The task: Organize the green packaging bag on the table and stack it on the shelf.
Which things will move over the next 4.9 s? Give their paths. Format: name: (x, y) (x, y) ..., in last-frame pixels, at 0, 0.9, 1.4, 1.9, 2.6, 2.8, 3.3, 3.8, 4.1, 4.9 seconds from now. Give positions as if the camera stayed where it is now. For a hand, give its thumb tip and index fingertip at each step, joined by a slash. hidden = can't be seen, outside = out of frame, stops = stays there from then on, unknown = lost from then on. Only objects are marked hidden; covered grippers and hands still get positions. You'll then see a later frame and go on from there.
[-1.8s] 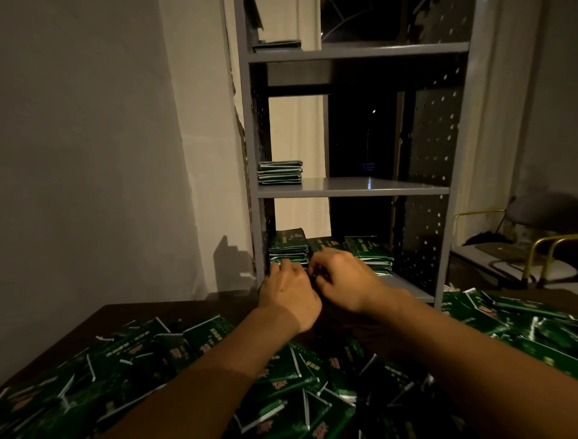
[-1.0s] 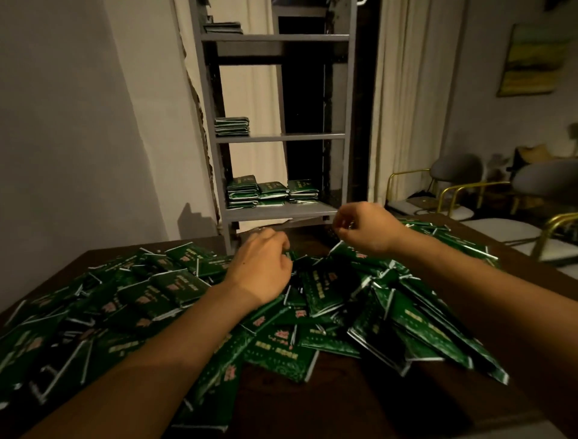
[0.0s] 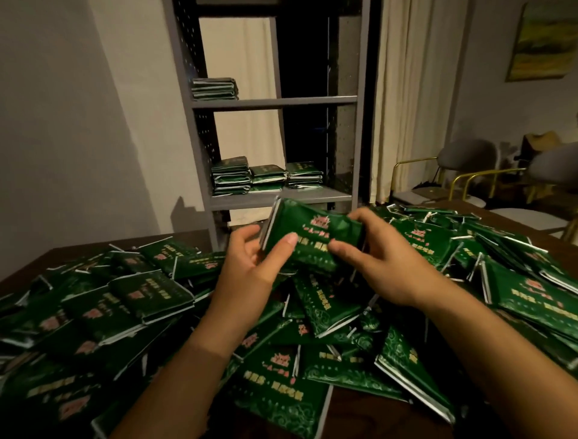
bundle of green packets: (312, 235) (233, 242) (282, 243) (291, 251) (296, 250) (301, 242) (297, 279) (296, 262) (284, 233) (286, 177)
left hand: (300, 232)/(273, 228) (230, 241)/(198, 233) (252, 257)/(239, 245) (280, 233)/(267, 236) (306, 261)/(281, 245) (297, 269)/(275, 245) (275, 287)/(267, 240) (282, 271)/(267, 242) (263, 227)/(252, 217) (251, 161)/(271, 175)
right hand: (329, 244)/(332, 229) (311, 300)/(337, 259) (341, 251)/(338, 210) (330, 258)/(323, 221) (313, 264)/(337, 202) (318, 266)/(322, 215) (312, 293)/(310, 233) (309, 279)/(307, 217) (299, 223)/(305, 204) (312, 196)/(308, 163)

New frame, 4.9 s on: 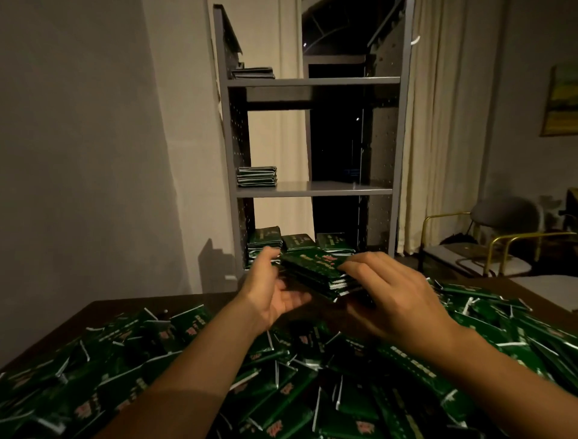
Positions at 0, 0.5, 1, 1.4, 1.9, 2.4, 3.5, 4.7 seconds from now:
bundle of green packets: (321, 272) (310, 236) (296, 231) stops
left hand: (288, 253)/(305, 266) (317, 279)/(303, 259) (315, 274)/(302, 259) (312, 269)/(304, 263) (306, 263)/(299, 261) (293, 295)/(295, 283) (240, 378)/(247, 368) (205, 338)/(205, 343)
right hand: (348, 300)/(345, 266) (329, 257)/(323, 234) (313, 256)/(305, 233) (317, 248)/(314, 234) (314, 250)/(315, 241) (334, 281)/(334, 273) (293, 379)/(274, 362) outside

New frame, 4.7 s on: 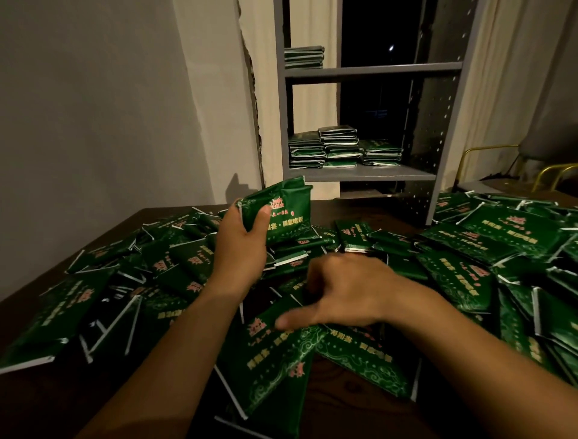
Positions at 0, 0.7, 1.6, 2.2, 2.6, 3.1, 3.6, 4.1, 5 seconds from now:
bundle of green packets: (278, 212) (276, 216) (308, 218) (316, 219) (322, 218) (309, 226) (316, 256) (321, 253) (369, 169)
left hand: (265, 201)/(266, 204) (265, 206)/(266, 209) (272, 210)/(271, 204) (276, 207)/(281, 193) (324, 246)/(312, 202) (278, 203)/(282, 205) (310, 256)/(295, 205) (310, 268)/(320, 241) (352, 179)/(359, 154)
right hand: (275, 322)/(316, 299) (305, 279)/(337, 258) (348, 235)/(344, 225) (358, 219)/(368, 209) (354, 221)/(346, 217) (340, 216)/(339, 208) (337, 273)/(326, 227) (336, 259)/(328, 223) (393, 163)/(392, 137)

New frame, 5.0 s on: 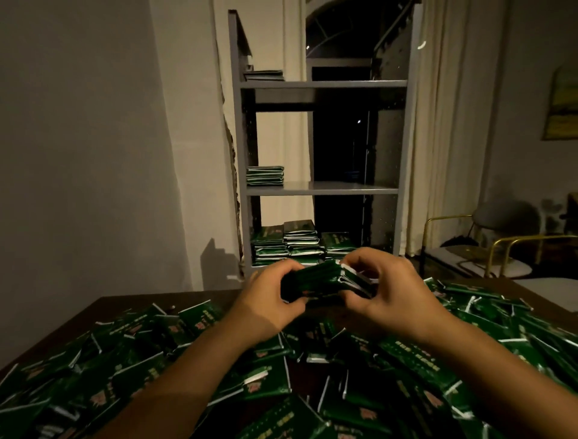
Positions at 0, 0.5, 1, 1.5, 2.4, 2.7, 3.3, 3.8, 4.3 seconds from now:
bundle of green packets: (325, 281) (354, 243) (341, 232) (334, 232) stops
left hand: (307, 298)/(312, 274) (334, 262)/(327, 252) (359, 276)/(348, 256) (353, 281)/(337, 267) (354, 286)/(341, 256) (349, 290)/(341, 259) (372, 362)/(367, 336) (424, 425)/(384, 364) (346, 372)/(333, 361)
right hand: (339, 293)/(337, 271) (376, 269)/(377, 245) (360, 250)/(356, 236) (352, 260)/(345, 238) (337, 247)/(334, 242) (352, 263)/(349, 259) (446, 367)/(449, 339) (417, 388)/(420, 352) (377, 406)/(399, 375)

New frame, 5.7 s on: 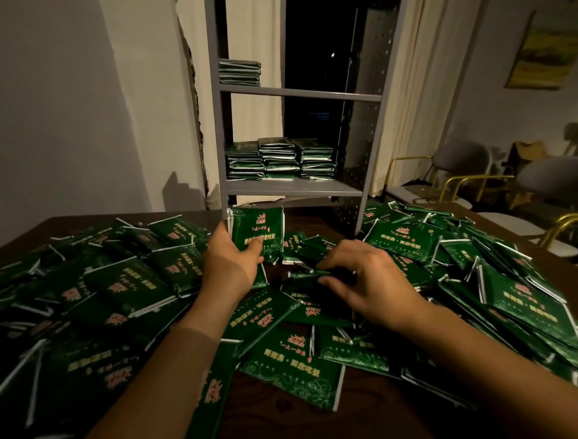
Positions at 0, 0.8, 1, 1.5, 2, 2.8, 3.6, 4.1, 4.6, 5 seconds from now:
bundle of green packets: (257, 231) (300, 254) (294, 245) (304, 245) (316, 270) (303, 217) (295, 146) (263, 138) (242, 140) (242, 141)
left hand: (258, 235)/(247, 223) (299, 237)/(289, 236) (303, 235)/(262, 224) (288, 217)/(281, 220) (292, 282)/(294, 241) (293, 221)/(275, 198) (261, 180)/(264, 183) (269, 177)/(254, 165) (258, 176)/(247, 166) (261, 168)/(251, 159)
right hand: (321, 278)/(318, 268) (300, 233)/(299, 204) (311, 228)/(336, 213) (321, 247)/(321, 232) (330, 291)/(333, 236) (328, 221)/(326, 207) (307, 161)/(313, 133) (280, 157)/(274, 136) (255, 156)/(245, 135) (254, 154)/(244, 130)

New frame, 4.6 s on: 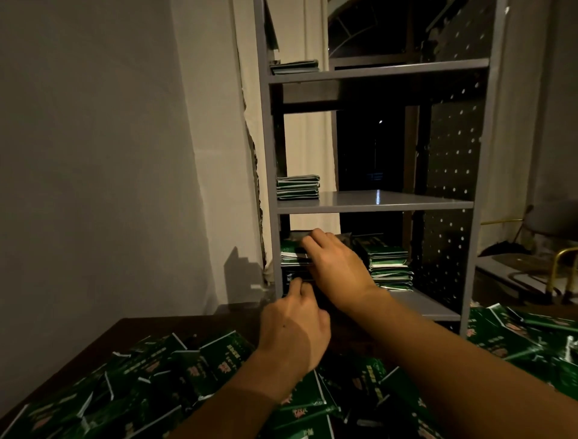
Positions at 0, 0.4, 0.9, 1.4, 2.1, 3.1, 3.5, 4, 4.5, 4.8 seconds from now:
left hand: (320, 300)/(306, 283) (323, 291)/(311, 276) (323, 287)/(312, 268) (324, 279)/(312, 260) (373, 377)/(366, 369) outside outside outside outside/(418, 438) outside
right hand: (315, 271)/(303, 250) (314, 269)/(302, 244) (314, 258)/(321, 247) (332, 259)/(318, 244) (418, 335)/(418, 354) outside outside outside outside outside

